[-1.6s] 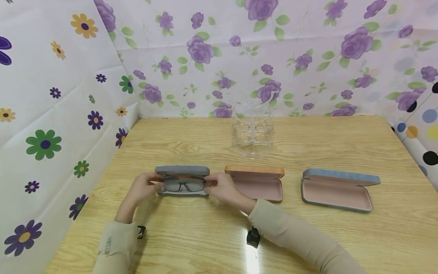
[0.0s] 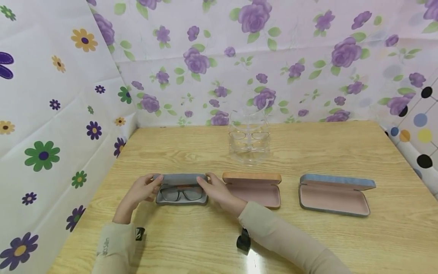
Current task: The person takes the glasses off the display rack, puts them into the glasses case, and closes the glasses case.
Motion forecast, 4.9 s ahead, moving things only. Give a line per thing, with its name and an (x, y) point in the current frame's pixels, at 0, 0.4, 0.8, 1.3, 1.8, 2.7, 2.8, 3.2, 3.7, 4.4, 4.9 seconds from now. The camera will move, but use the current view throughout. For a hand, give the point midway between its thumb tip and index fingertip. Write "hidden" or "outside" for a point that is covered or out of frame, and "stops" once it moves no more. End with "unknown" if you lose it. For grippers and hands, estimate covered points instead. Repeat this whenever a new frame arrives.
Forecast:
left hand: (162, 174) (162, 175) (162, 175) (162, 177) (162, 177) (161, 183) (161, 184) (160, 187) (160, 188) (161, 188) (165, 190)
right hand: (200, 174) (197, 173) (197, 174) (197, 175) (197, 175) (197, 180) (197, 180) (197, 184) stops

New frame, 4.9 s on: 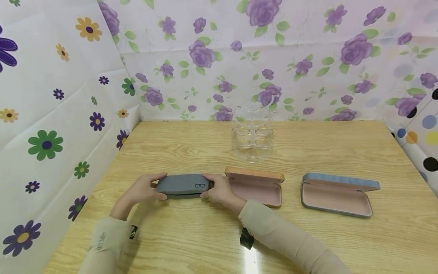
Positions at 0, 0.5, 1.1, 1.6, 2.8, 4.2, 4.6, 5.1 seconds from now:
gray glasses case: (183, 186) (183, 184) (183, 183) (183, 182) (184, 185) (170, 188) stops
left hand: (166, 183) (168, 181) (167, 175) (167, 173) (166, 186) (193, 160) (204, 153) (218, 142)
right hand: (200, 182) (203, 181) (203, 181) (203, 182) (202, 183) (215, 171) (225, 164) (241, 149)

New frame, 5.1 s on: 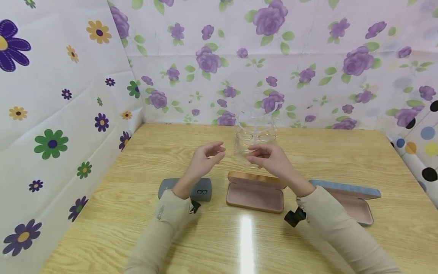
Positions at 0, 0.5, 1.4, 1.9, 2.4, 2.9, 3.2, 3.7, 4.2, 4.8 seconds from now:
gold wire-framed glasses: (257, 137) (257, 137) (256, 136) (257, 135) (256, 136) (256, 139) (256, 141) (256, 147) (257, 152) (258, 161)
left hand: (222, 146) (225, 137) (232, 131) (233, 131) (233, 130) (233, 132) (232, 133) (231, 137) (230, 142) (231, 149)
right hand: (244, 153) (263, 141) (275, 131) (274, 131) (275, 131) (276, 134) (276, 136) (276, 141) (278, 145) (280, 153)

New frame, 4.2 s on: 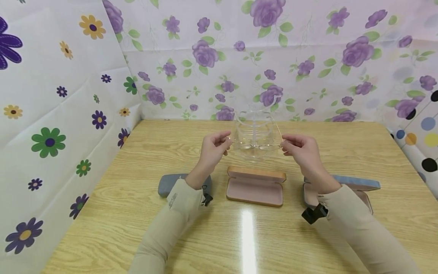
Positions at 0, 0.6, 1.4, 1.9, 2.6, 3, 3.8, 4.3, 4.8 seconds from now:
gold wire-framed glasses: (256, 146) (257, 155) (260, 164) (261, 167) (260, 169) stops
left hand: (229, 137) (229, 143) (233, 155) (235, 159) (235, 163) (236, 165) stops
right hand: (277, 139) (279, 147) (284, 155) (284, 158) (283, 160) stops

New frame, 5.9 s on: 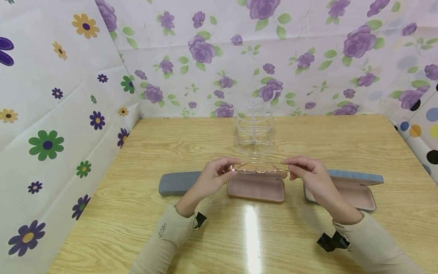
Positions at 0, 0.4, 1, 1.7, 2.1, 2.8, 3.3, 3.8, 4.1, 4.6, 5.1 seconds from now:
gold wire-framed glasses: (259, 170) (259, 172) (259, 178) (257, 182) (256, 185) stops
left hand: (237, 167) (236, 168) (234, 174) (233, 178) (232, 181) (232, 182) (231, 183) (232, 182) (233, 182) (232, 180) (226, 169)
right hand: (281, 163) (280, 166) (280, 173) (277, 181) (276, 186) (274, 189) (272, 188) (274, 188) (273, 189) (277, 187) (285, 175)

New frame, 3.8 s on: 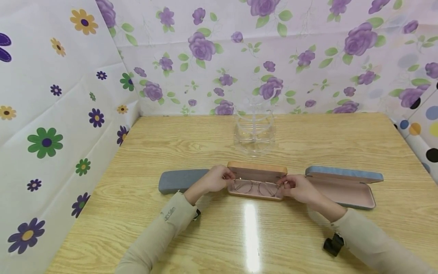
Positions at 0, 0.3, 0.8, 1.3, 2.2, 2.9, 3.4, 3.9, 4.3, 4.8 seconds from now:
left hand: (232, 180) (233, 180) (232, 178) (226, 167) (231, 162) (231, 165) (232, 166) (232, 167) stops
right hand: (274, 186) (273, 187) (277, 184) (286, 172) (276, 165) (275, 166) (275, 168) (275, 170) stops

